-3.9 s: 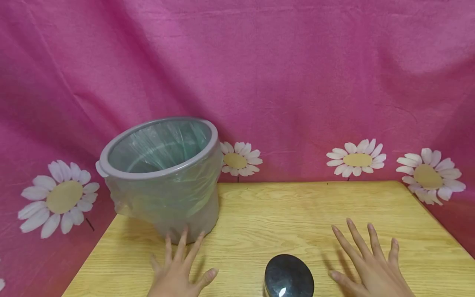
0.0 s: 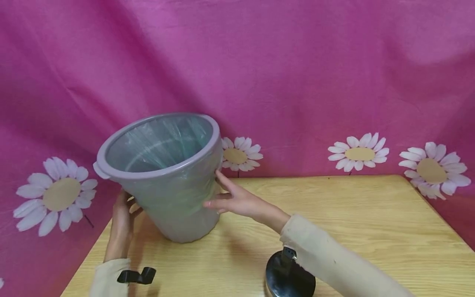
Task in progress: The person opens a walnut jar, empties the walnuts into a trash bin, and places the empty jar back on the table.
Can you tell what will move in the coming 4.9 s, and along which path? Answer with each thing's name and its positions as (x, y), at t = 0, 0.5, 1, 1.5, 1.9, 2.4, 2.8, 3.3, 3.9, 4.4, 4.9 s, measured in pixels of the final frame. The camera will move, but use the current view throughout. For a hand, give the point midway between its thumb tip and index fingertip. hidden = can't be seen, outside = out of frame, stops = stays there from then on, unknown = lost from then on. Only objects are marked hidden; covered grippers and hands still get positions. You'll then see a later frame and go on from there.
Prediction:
gray trash bin with green liner: (166, 177) (172, 177) (193, 176) (206, 176) (227, 174) (255, 170) (273, 169) (291, 168) stops
left hand: (139, 185) (146, 181) (162, 176) (173, 176) (193, 178) (218, 177) (235, 178) (252, 178) stops
right hand: (215, 183) (218, 186) (232, 179) (247, 179) (267, 177) (288, 175) (305, 172) (321, 174) (320, 172) (323, 174) (326, 176)

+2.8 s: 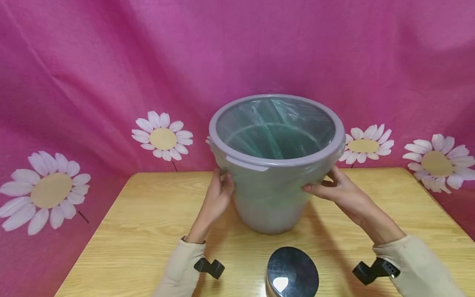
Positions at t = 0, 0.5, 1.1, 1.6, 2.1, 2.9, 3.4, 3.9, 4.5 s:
gray trash bin with green liner: (275, 164) (294, 163) stops
left hand: (235, 173) (252, 173) (255, 173) (256, 171) (253, 173) (247, 199) (252, 212) stops
right hand: (309, 168) (325, 169) (324, 168) (327, 169) (330, 171) (333, 194) (324, 189) (321, 191) (325, 198)

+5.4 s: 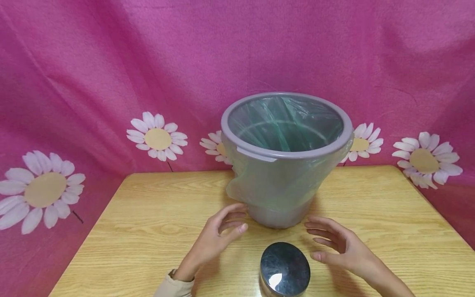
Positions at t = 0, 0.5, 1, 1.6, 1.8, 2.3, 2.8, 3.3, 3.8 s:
left hand: (249, 214) (253, 229) (262, 241) (268, 253) (269, 255) (272, 257) (273, 257) stops
right hand: (311, 230) (312, 248) (306, 252) (296, 258) (295, 259) (292, 263) stops

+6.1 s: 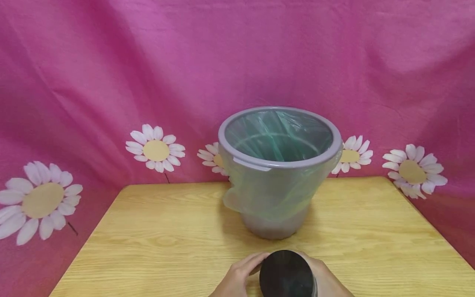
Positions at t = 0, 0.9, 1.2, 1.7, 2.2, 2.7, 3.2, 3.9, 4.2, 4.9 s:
walnut jar with black lid: (288, 276) (296, 272) (293, 270) (290, 274) (290, 273) (289, 275) (294, 269) (289, 269) stops
left hand: (273, 273) (293, 275) (292, 277) (290, 281) (289, 281) (289, 278) (293, 280) (287, 271) (288, 269) (287, 266)
right hand: (286, 269) (284, 261) (281, 260) (280, 263) (281, 263) (282, 264) (285, 261) (280, 258) stops

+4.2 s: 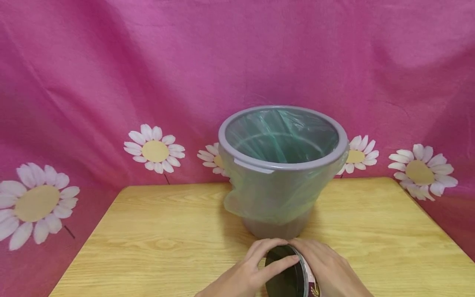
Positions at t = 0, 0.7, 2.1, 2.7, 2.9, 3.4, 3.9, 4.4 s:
left hand: (292, 276) (291, 273) (299, 282) (298, 290) (297, 287) (299, 288) (298, 292) (296, 287)

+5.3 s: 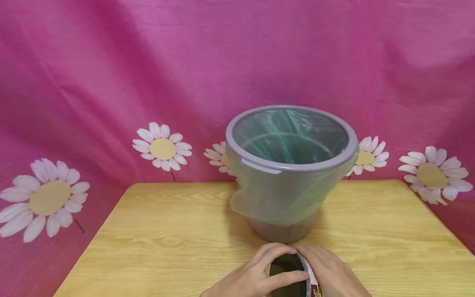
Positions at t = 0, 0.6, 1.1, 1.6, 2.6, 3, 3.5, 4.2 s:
left hand: (300, 287) (300, 285) (299, 284) (299, 288) (297, 290) (297, 289) (293, 282) (293, 280)

